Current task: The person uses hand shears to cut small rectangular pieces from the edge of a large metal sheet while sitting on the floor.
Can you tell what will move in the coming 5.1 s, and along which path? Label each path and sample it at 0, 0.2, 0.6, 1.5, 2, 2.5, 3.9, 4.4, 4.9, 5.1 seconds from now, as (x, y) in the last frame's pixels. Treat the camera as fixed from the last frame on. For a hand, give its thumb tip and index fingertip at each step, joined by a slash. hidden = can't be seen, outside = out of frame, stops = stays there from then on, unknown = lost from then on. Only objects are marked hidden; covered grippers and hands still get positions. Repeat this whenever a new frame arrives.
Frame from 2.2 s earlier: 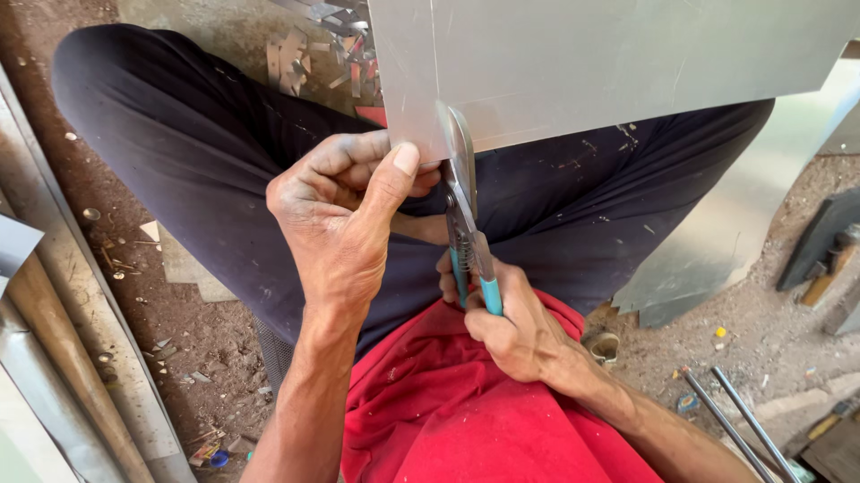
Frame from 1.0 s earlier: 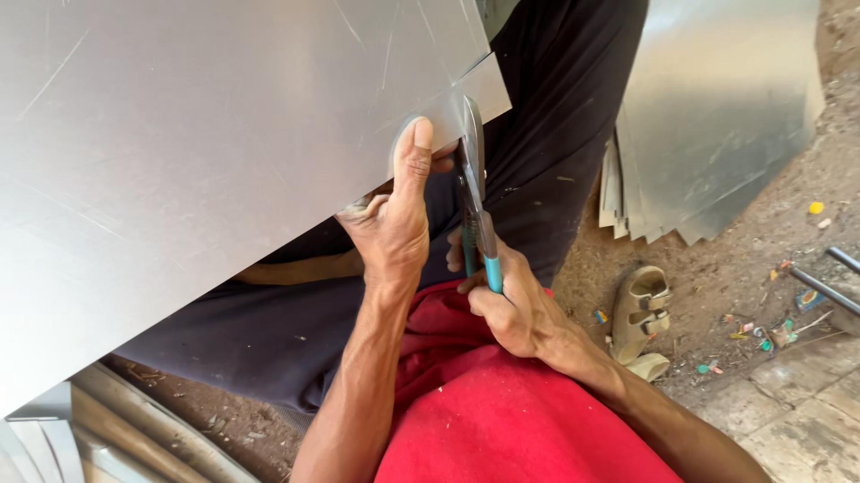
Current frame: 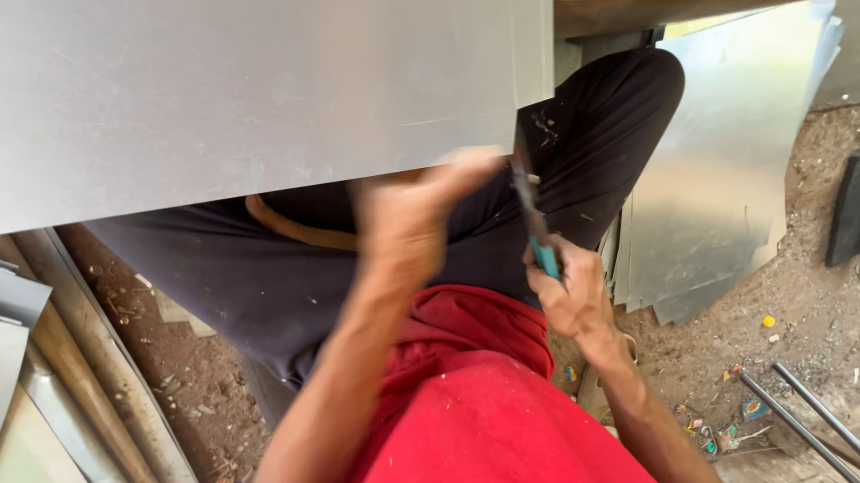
teal-handled hand shears: (532, 208) (526, 211) (438, 231) (424, 205) (536, 204) (524, 183) (405, 203) (403, 198) (540, 222) (546, 209)
large metal sheet: (269, 94) (245, 84) (473, 23) (486, 32) (288, 89) (294, 102) (508, 31) (496, 38) (314, 61) (315, 81)
left hand: (486, 163)/(468, 137) (166, 192)/(157, 183) (302, 169)/(306, 150) (271, 90)/(294, 131) (470, 115)/(474, 119) (496, 107)/(495, 97) (312, 145)/(316, 135) (305, 146)/(312, 142) (442, 120)/(447, 129) (533, 123)/(535, 119)
right hand: (538, 271)/(534, 262) (525, 279)/(518, 280) (466, 320)/(436, 290) (456, 270)/(447, 262) (522, 286)/(498, 242) (514, 264)/(501, 240) (429, 296)/(400, 251) (423, 268)/(420, 268) (537, 300)/(522, 259) (533, 293)/(510, 248)

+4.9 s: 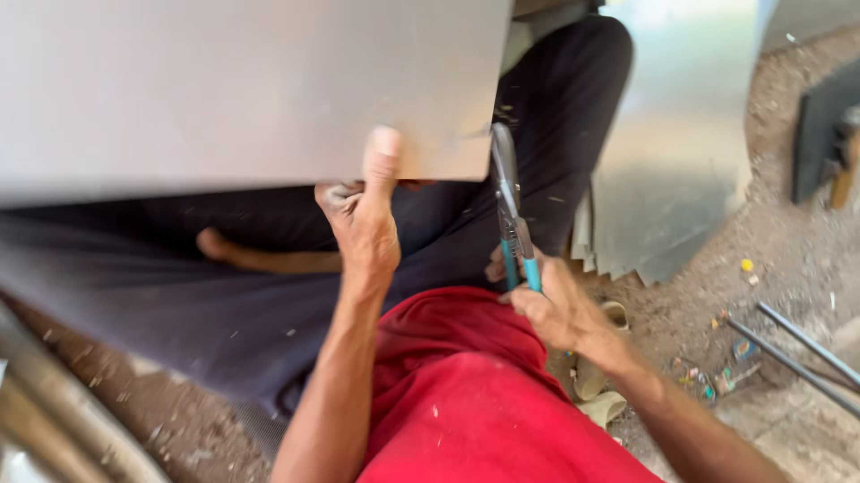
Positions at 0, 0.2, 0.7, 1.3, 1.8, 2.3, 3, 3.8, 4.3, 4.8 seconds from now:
teal-handled hand shears: (511, 215) (515, 201) (513, 175) (516, 213) (539, 279) (666, 306) (549, 195) (356, 214) (351, 194) (378, 196)
large metal sheet: (249, 87) (254, 107) (249, 125) (187, 85) (295, 40) (756, 198) (680, 110) stops
large metal sheet: hidden hidden hidden hidden hidden outside outside outside outside (342, 6)
left hand: (385, 136)/(394, 143) (481, 122)/(484, 116) (481, 114)/(479, 106) (482, 126)/(436, 102) (443, 205)/(413, 181) (760, 239)/(721, 230) (246, 42)/outside (202, 192)/(211, 175) (197, 182)/(207, 170) (128, 84)/(198, 143)
right hand: (520, 296)/(499, 254) (515, 290)/(485, 246) (518, 255)/(498, 226) (525, 270)/(516, 262) (539, 335)/(517, 323) (628, 325)/(629, 308) (544, 275)/(527, 265) (403, 310)/(360, 262) (399, 277)/(376, 252) (421, 261)/(418, 249)

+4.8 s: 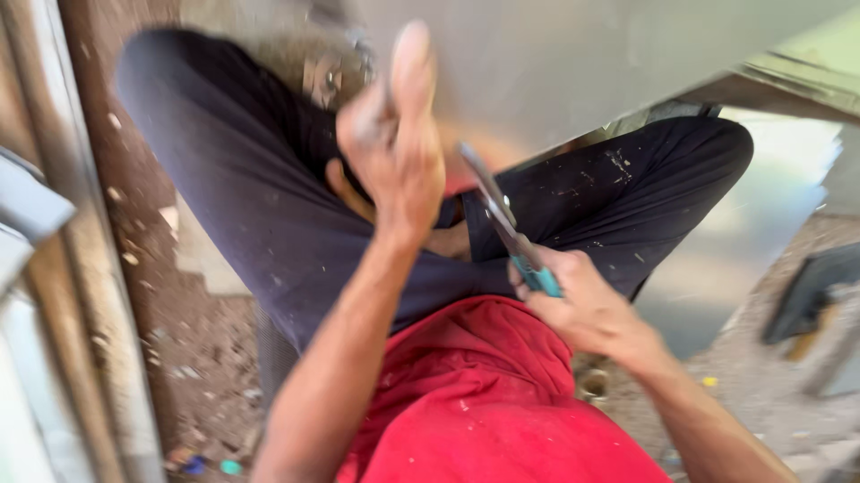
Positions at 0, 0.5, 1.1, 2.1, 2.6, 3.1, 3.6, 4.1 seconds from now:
teal-handled hand shears: (504, 221) (586, 216) (579, 202) (496, 239) (468, 212) (465, 219) (603, 258) (610, 235)
large metal sheet: (578, 60) (406, 68) (413, 76) (561, 69) (581, 65) (577, 84) (427, 84) (450, 91)
left hand: (413, 59)/(418, 125) (591, 137)/(583, 126) (597, 132)/(589, 123) (398, 146)/(392, 135) (416, 135)/(414, 127) (406, 59)/(391, 109) (594, 170)/(588, 165) (618, 172)/(610, 160)
right hand: (527, 294)/(522, 281) (566, 299)/(542, 253) (550, 267)/(545, 267) (509, 336)/(480, 302) (480, 313)/(446, 256) (479, 291)/(469, 286) (582, 331)/(554, 286) (597, 308)/(577, 273)

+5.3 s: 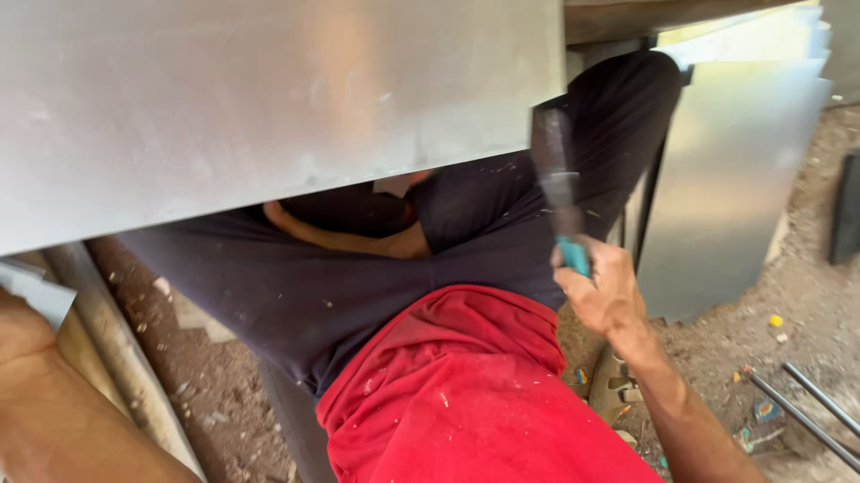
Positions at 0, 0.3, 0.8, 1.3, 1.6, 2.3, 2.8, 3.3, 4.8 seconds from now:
teal-handled hand shears: (560, 195) (478, 243) (416, 215) (430, 213) (478, 231) (503, 199) (504, 207) (491, 223) (555, 236)
large metal sheet: (275, 101) (364, 60) (471, 33) (470, 51) (345, 100) (294, 139) (270, 114) (243, 115) (337, 103)
left hand: (49, 239)/(20, 229) (255, 205)/(260, 195) (322, 179)/(326, 170) (286, 122)/(305, 155) (304, 141)/(340, 189) (463, 133)/(461, 126) (450, 130)/(426, 122) (223, 202)/(197, 183) (468, 159)/(474, 168)
right hand: (562, 276)/(556, 268) (502, 313)/(495, 308) (450, 300)/(414, 247) (462, 272)/(456, 267) (514, 288)/(500, 285) (505, 276)/(489, 247) (526, 263)/(531, 253) (505, 287)/(497, 288) (541, 313)/(517, 276)

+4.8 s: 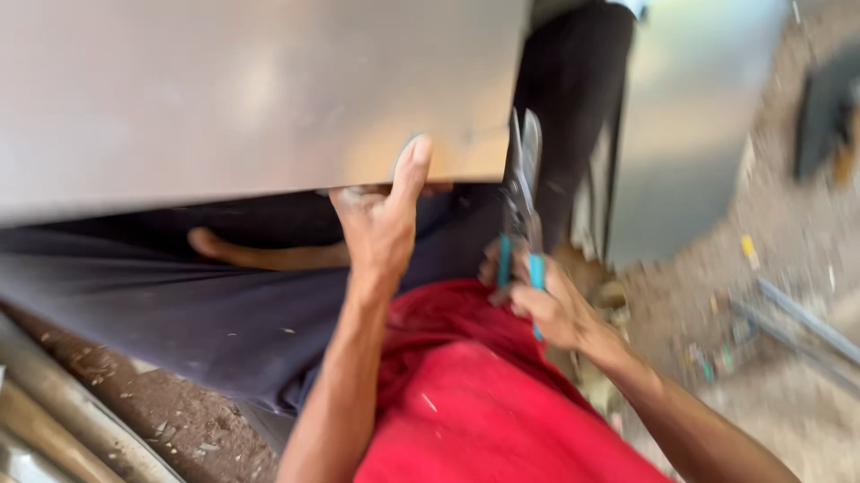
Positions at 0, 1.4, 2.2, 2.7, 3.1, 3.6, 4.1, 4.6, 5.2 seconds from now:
teal-handled hand shears: (521, 215) (504, 201) (669, 284) (594, 265) (527, 166) (427, 226) (388, 196) (393, 197) (516, 178)
large metal sheet: (255, 94) (160, 53) (675, 112) (699, 93) stops
large metal sheet: hidden hidden outside outside outside outside outside (343, 14) (230, 70)
left hand: (412, 151)/(421, 159) (475, 178)/(452, 142) (714, 191)/(692, 181) (642, 124)/(630, 121) (208, 42)/outside (263, 168)/(263, 148) (262, 164)/(268, 153) (182, 66)/(232, 141) (407, 110)/(406, 115)
right hand: (515, 299)/(487, 260) (528, 263)/(520, 256) (635, 316)/(621, 290) (568, 321)/(553, 305) (538, 252)/(518, 242) (474, 305)/(436, 281) (434, 281)/(397, 242) (430, 265)/(425, 260) (524, 269)/(490, 230)

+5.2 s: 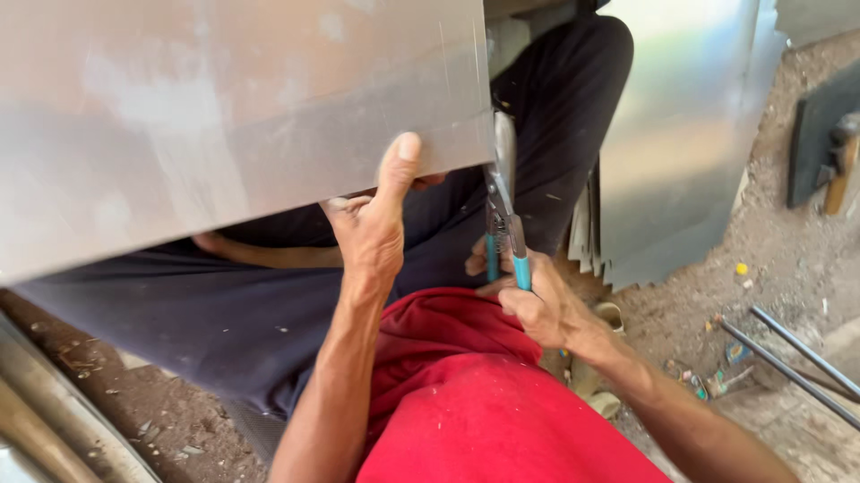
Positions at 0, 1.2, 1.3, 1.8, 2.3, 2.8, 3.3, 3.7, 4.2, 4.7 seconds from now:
teal-handled hand shears: (504, 208) (536, 220) (548, 221) (445, 243) (387, 220) (400, 219) (500, 204) (494, 181) (497, 191) (485, 209)
large metal sheet: (235, 107) (233, 121) (222, 130) (383, 88) (378, 70) (406, 82) (269, 107) (273, 109) (212, 119) (103, 170)
left hand: (398, 145)/(398, 149) (505, 120)/(459, 102) (495, 149)/(452, 120) (256, 205)/(256, 192) (287, 188)/(290, 177) (228, 83)/(255, 134) (456, 115)/(456, 109) (456, 116)/(450, 105) (440, 104)/(411, 97) outside
right hand: (509, 296)/(479, 257) (535, 283)/(530, 275) (531, 283)/(525, 274) (483, 319)/(462, 295) (425, 310)/(395, 269) (434, 284)/(434, 279) (504, 291)/(475, 249) (498, 268)/(476, 234) (525, 251)/(525, 241) (494, 270)/(487, 269)

